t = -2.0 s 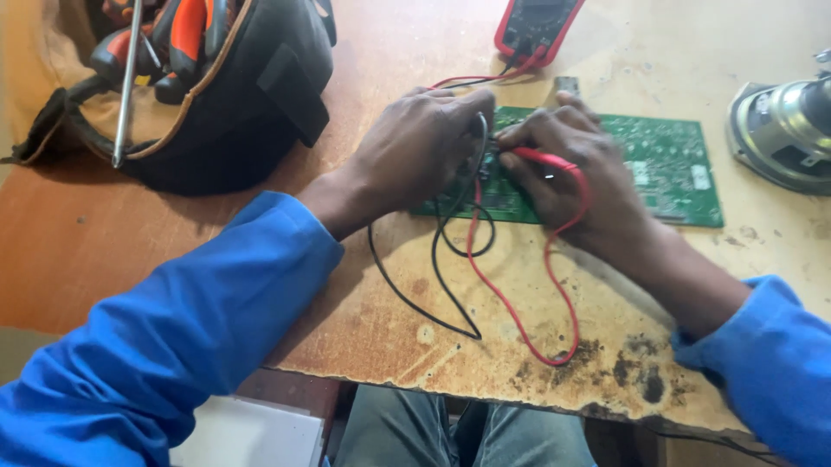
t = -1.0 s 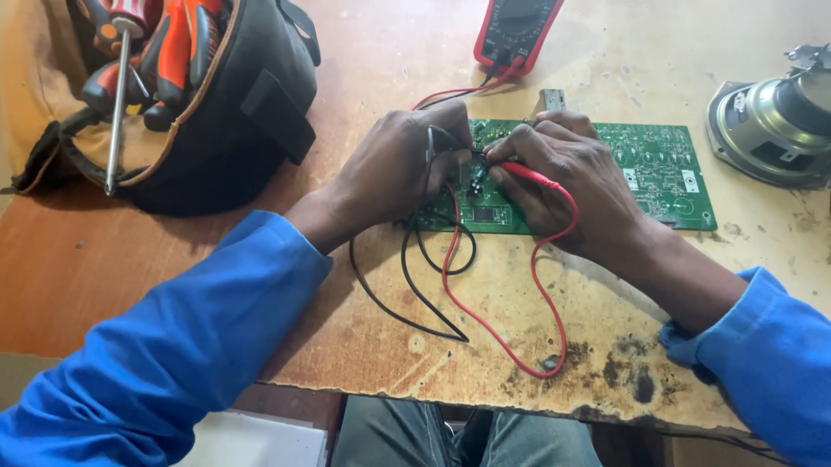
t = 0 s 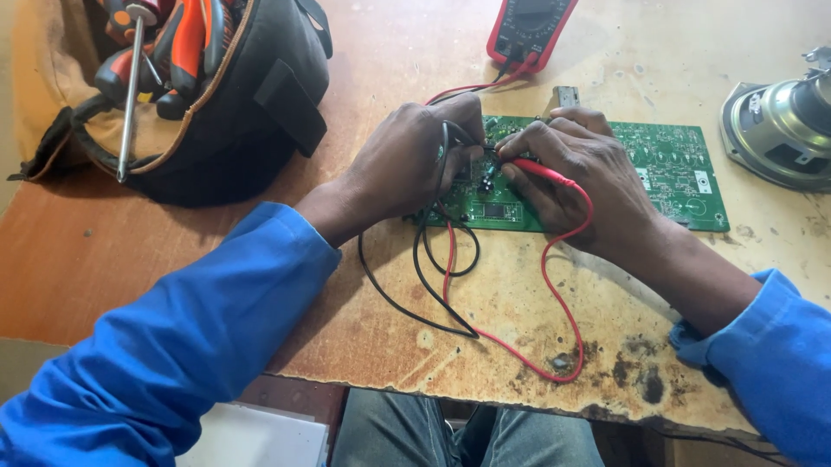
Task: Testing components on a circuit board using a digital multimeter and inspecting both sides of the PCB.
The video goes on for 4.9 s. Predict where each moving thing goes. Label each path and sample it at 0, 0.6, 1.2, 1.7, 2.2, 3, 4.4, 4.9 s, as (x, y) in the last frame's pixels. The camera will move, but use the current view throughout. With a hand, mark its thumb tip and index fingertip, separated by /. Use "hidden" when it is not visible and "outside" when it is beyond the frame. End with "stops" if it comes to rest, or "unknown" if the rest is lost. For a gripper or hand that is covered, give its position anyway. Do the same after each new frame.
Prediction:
red test probe: (540, 171) (540, 169) (541, 173) (544, 172) (543, 171) (545, 170) (547, 150) (555, 147)
black test probe: (458, 134) (456, 130) (416, 85) (421, 84) (440, 94) (443, 89) (452, 111) (453, 115)
left hand: (468, 152)/(470, 148) (471, 154)/(471, 145) (452, 101)/(445, 104) (454, 106)/(447, 105) (471, 114)/(465, 106) (464, 112)/(456, 103) (477, 123)/(479, 119) (480, 128)/(479, 124)
right hand: (503, 169)/(509, 160) (502, 170)/(509, 160) (500, 176)/(505, 161) (502, 173)/(505, 164) (503, 174)/(508, 162) (504, 173)/(509, 161) (516, 148)/(506, 131) (519, 143)/(509, 131)

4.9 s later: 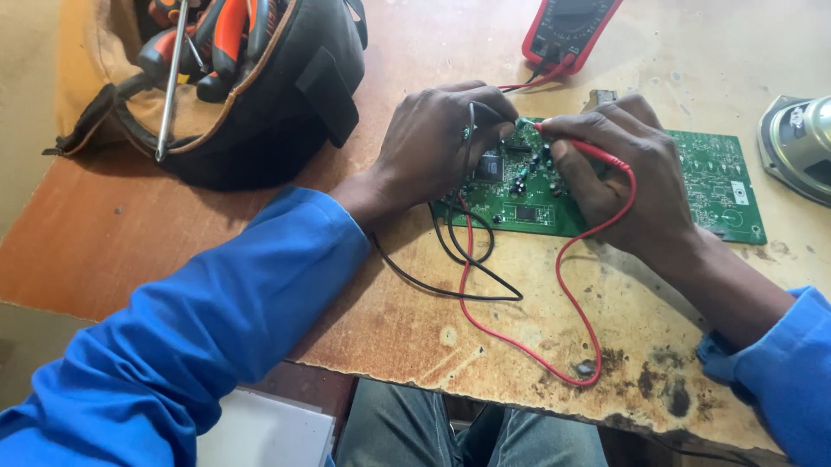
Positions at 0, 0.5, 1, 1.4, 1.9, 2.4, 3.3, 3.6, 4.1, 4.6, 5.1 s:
green circuit board: (599, 179) (599, 179) (599, 179) (599, 179) (599, 179) (598, 183) (584, 165) (592, 168) (574, 164) (571, 148) (561, 145)
red test probe: (591, 150) (581, 156) (581, 158) (636, 121) (622, 116) (641, 105) (630, 100) (680, 93) (664, 197) (672, 172) (678, 166)
black test probe: (487, 113) (486, 111) (486, 111) (487, 105) (504, 136) (518, 152) (524, 177) (534, 186) (542, 205) (605, 186) (612, 183)
left hand: (513, 127)/(513, 123) (513, 125)/(513, 121) (510, 125)/(512, 122) (511, 116)/(512, 115) (524, 148)/(527, 157) (538, 170)/(527, 173) (565, 188)/(568, 179) (567, 198)/(594, 174) (579, 214)/(611, 194) (620, 186)/(646, 172) (588, 190)/(637, 163)
right hand: (554, 144)/(544, 132) (544, 153)/(536, 139) (545, 155)/(534, 139) (604, 114)/(583, 96) (586, 214)/(582, 117) (581, 197)/(599, 96) (557, 174)/(598, 92) (610, 176)/(627, 85) (625, 239)/(630, 215) (635, 208)/(644, 182) (632, 201)/(645, 177)

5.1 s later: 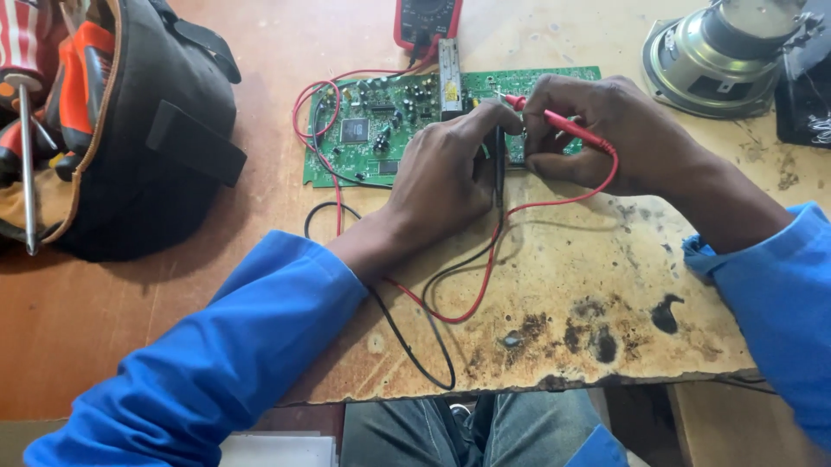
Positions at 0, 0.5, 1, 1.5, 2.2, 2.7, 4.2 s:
red test probe: (560, 122) (561, 122) (562, 124) (567, 87) (553, 104) stops
black test probe: (500, 156) (502, 152) (500, 154) (446, 155) (437, 186) stops
left hand: (482, 167)/(515, 131) (482, 169)/(512, 128) (484, 167)/(510, 129) (486, 143)/(487, 155) (466, 183)/(466, 182) (462, 191)/(463, 184) (474, 185)/(464, 178)
right hand: (530, 166)/(533, 141) (529, 167)/(535, 142) (536, 165)/(537, 146) (566, 87)/(524, 94) (539, 116)/(519, 138) (542, 107)/(529, 140) (549, 91)/(526, 126)

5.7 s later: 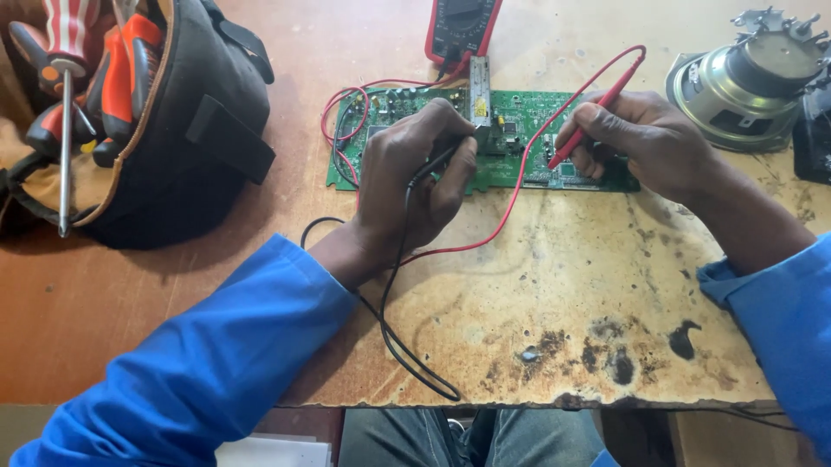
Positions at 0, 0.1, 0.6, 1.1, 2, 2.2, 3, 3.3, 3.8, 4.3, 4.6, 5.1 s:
red test probe: (586, 126) (586, 126) (588, 125) (590, 122) (592, 118) (592, 117) (593, 117) (599, 112) (623, 88) (638, 78) (669, 61) (655, 70)
black test probe: (439, 160) (439, 159) (438, 166) (440, 163) (442, 164) (442, 165) (436, 160) (384, 70) (412, 6) outside outside (518, 0)
red digital multimeter: (462, 26) (462, 26) (462, 26) (462, 26) (462, 26) (462, 26) (462, 26) (462, 26) outside outside outside (584, 13)
left hand: (471, 144)/(463, 148) (469, 146)/(461, 150) (469, 151)/(458, 149) (470, 149)/(459, 148) (470, 151)/(464, 143) (471, 149)/(463, 143) (467, 142)/(461, 139) (418, 20)/(442, 37) (460, 0)/outside outside outside (542, 38)/(535, 0)
right hand: (581, 113)/(562, 142) (583, 112)/(562, 143) (586, 107)/(566, 142) (589, 106)/(568, 141) (577, 118)/(567, 144) (576, 117)/(566, 142) (578, 114)/(566, 144) (585, 105)/(567, 139) (594, 97)/(565, 91) (610, 75)/(581, 86) (646, 50)/(607, 61) (635, 51)/(602, 65)

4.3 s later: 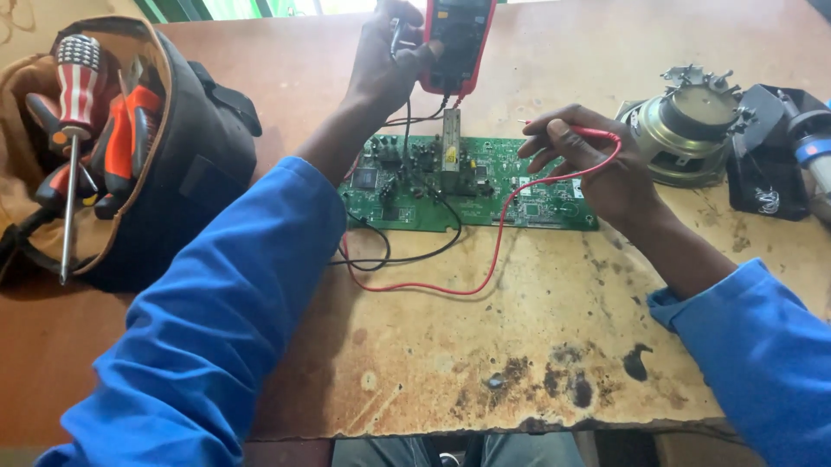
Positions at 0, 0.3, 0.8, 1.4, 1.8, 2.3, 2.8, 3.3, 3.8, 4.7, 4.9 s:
red test probe: (574, 130) (597, 116) (588, 123) (584, 121) (569, 144) (555, 171) (542, 167) (538, 172) (542, 172) (555, 164) (555, 164)
black test probe: (396, 35) (425, 21) (474, 62) (453, 68) (435, 216) (421, 218) stops
red digital multimeter: (456, 32) (492, 21) (529, 73) (511, 77) stops
left hand: (433, 47)/(422, 27) (475, 24)/(463, 10) (498, 92)/(488, 62) (489, 71)/(466, 65) (456, 206)/(465, 183) (438, 203)/(438, 197) (433, 204)/(430, 195) (437, 205)/(430, 194) (435, 202)/(431, 193) (432, 208)/(425, 197) (431, 205)/(424, 197)
right hand: (549, 128)/(528, 136) (575, 108)/(547, 115) (568, 108)/(546, 118) (562, 110)/(541, 114) (567, 146)/(531, 144) (531, 190)/(513, 183) (520, 180)/(511, 189) (517, 185)/(505, 197) (521, 181)/(514, 196) (534, 172)/(529, 188) (535, 172)/(529, 189)

